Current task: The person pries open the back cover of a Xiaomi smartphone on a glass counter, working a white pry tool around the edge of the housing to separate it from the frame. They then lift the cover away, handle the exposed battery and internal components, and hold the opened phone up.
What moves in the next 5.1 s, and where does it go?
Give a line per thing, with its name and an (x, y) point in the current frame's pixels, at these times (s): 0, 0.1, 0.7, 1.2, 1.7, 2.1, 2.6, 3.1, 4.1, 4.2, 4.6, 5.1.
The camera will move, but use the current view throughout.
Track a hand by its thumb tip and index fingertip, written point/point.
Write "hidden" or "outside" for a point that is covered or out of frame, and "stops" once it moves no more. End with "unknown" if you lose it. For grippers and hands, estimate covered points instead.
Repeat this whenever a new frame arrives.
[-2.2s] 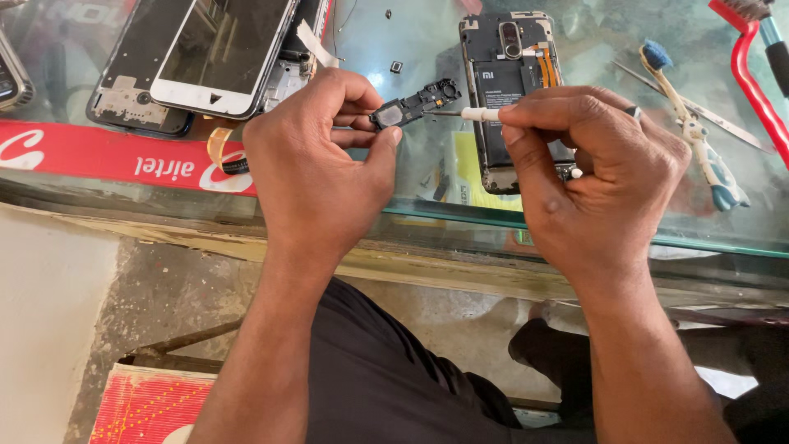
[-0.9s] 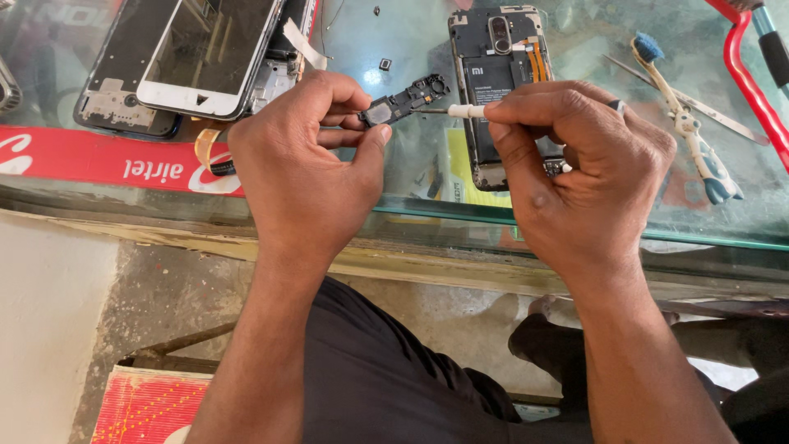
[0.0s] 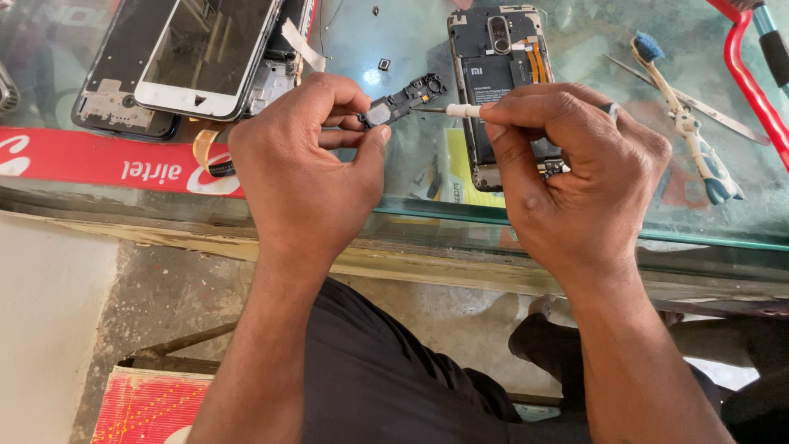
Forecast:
white precision screwdriver: (473, 111) (473, 112) (468, 110) (482, 95) (493, 88) (498, 85) (498, 83) (500, 82) (618, 51) (619, 74) (638, 175) (631, 188)
black phone speaker module: (402, 101) (401, 101) (394, 98) (389, 93) (372, 74) (361, 47) (357, 57) (372, 68) (366, 71) (369, 69) (526, 130) (513, 145)
left hand: (379, 120)/(366, 109) (377, 120)/(363, 109) (371, 118)/(356, 106) (363, 116)/(350, 97) (357, 99)/(343, 72) (337, 80)/(339, 60) (335, 88)/(338, 40) (346, 91)/(354, 81) (342, 93)/(336, 77) (336, 95)/(330, 72) (464, 128)/(480, 138) (462, 168)/(463, 147)
right hand: (500, 113)/(497, 116) (497, 112)/(494, 116) (497, 113)/(491, 114) (511, 99)/(507, 101) (522, 103)/(520, 97) (523, 102)/(521, 93) (523, 96)/(523, 87) (519, 85)/(522, 76) (595, 65)/(649, 47) (623, 63)/(677, 69) (562, 128)/(632, 130) (547, 153)/(635, 134)

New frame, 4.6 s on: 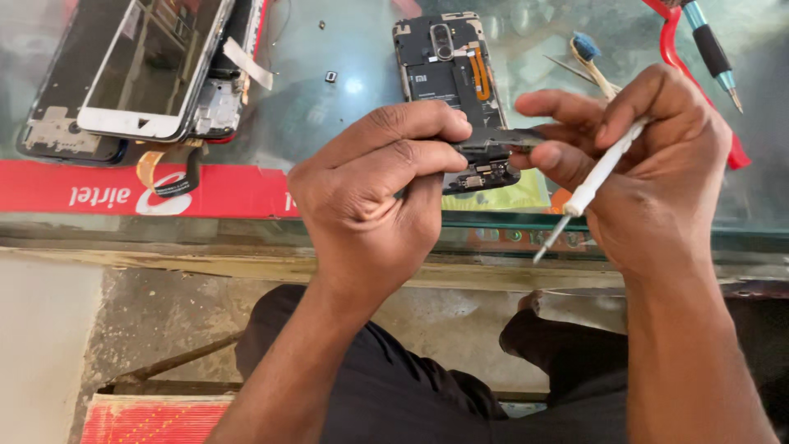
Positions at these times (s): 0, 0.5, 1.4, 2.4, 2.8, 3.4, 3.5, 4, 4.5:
white precision screwdriver: (600, 174) (595, 186) (580, 188) (573, 165) (542, 181) (538, 186) (539, 186) (535, 181) (622, 97)
black phone speaker module: (493, 142) (484, 155) (469, 161) (459, 136) (448, 163) (445, 163) (445, 165) (437, 161) (437, 161)
left hand: (438, 142)/(452, 151) (439, 179)/(438, 160) (462, 161)/(440, 116) (427, 163)/(424, 139) (417, 182)/(419, 160) (412, 183)/(417, 160) (412, 182)/(417, 162) (402, 194)/(412, 169) (462, 221)/(451, 169)
right hand: (529, 135)/(591, 134) (517, 159)/(593, 137) (501, 153)/(581, 145) (513, 144)/(583, 127) (506, 169)/(559, 156) (490, 170)/(546, 154) (488, 168)/(546, 155) (512, 177)/(552, 150) (664, 69)/(755, 5)

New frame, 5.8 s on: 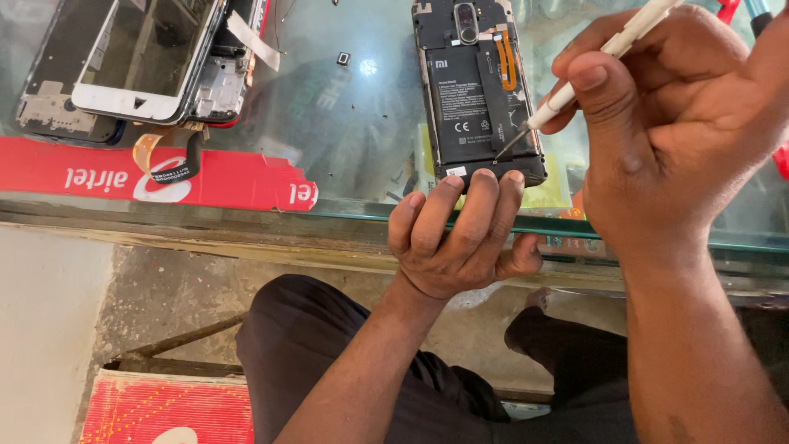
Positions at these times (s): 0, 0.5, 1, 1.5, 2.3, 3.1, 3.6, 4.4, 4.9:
right hand: (586, 82)/(605, 69) (586, 96)/(623, 49) (587, 98)/(647, 32) (582, 87)/(641, 20) unknown

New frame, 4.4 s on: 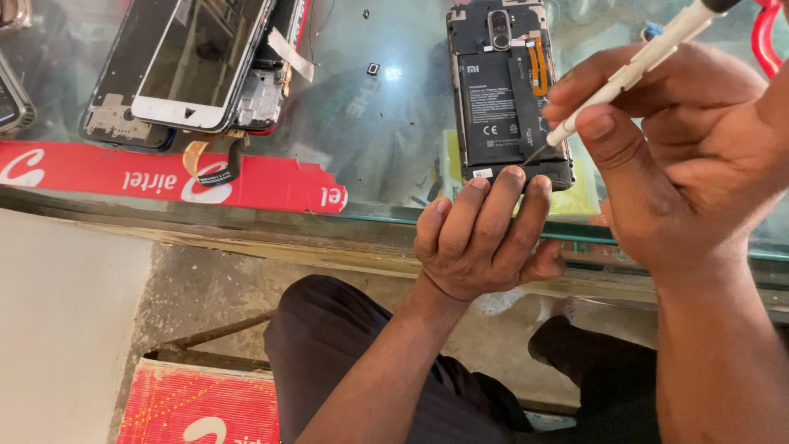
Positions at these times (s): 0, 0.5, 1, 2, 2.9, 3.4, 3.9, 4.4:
white precision screwdriver: (626, 78) (625, 75) (623, 72) (626, 70) (628, 68) (620, 65) stops
right hand: (584, 110)/(587, 103) (548, 134)/(580, 114) (546, 132)/(616, 36) (575, 118)/(677, 5) (540, 129)/(585, 132) (540, 125)/(575, 104) (527, 129)/(583, 95) (539, 122)/(575, 78)

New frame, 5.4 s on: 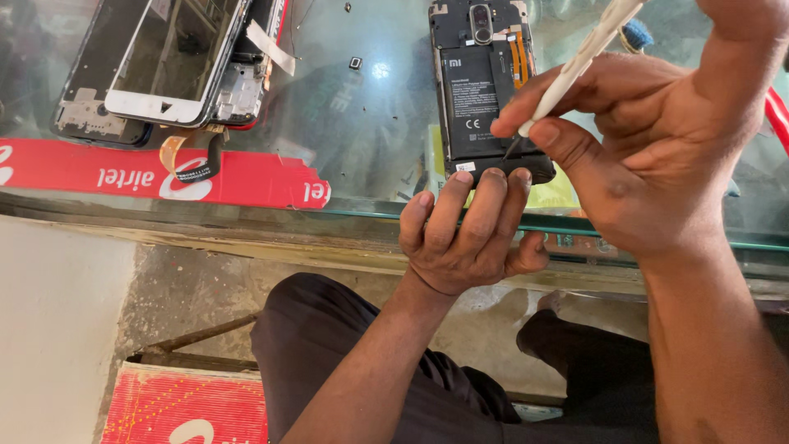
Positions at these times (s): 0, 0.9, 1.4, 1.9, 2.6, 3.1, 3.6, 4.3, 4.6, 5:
white precision screwdriver: (574, 70) (639, 43) (657, 27) (672, 42) (444, 350) hidden hidden (567, 210) (548, 221) (514, 216)
left hand: (533, 242)/(518, 170) (535, 229)/(521, 160) (503, 220)/(473, 176) (506, 224)/(486, 172) (471, 338)/(469, 331) (466, 336)/(469, 338) (465, 336)/(470, 336) (494, 358)/(489, 340) (502, 357)/(496, 338) (504, 356)/(500, 337)
right hand: (549, 115)/outside (594, 90)/outside (617, 77)/(735, 6) (636, 77)/(660, 63) (482, 386)/(472, 362) (428, 441)/(425, 432) outside/(451, 433) (600, 230)/(610, 212) (565, 204)/(579, 198) (532, 215)/(547, 194)

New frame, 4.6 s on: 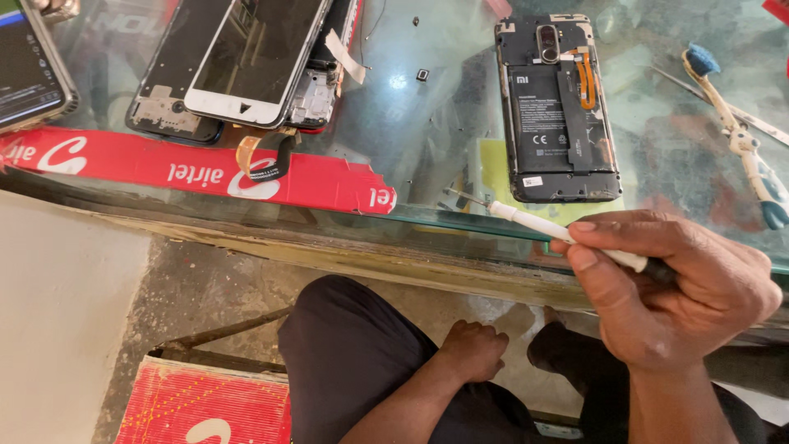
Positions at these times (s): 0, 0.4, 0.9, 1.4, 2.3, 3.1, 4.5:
white precision screwdriver: (561, 233) (530, 227) (514, 224) (519, 222) (729, 172) (742, 202) (743, 191)
left hand: (503, 368)/(498, 350) (505, 368)/(501, 349) (503, 367)/(500, 347) (504, 368)/(499, 349) (505, 301)/(523, 279) (580, 251)/(552, 185) (565, 241)/(553, 184)
right hand: (578, 218)/(591, 213) (546, 227)/(562, 208) (527, 225)/(540, 208) (535, 227)/(547, 211) (788, 205)/(780, 205) outside outside

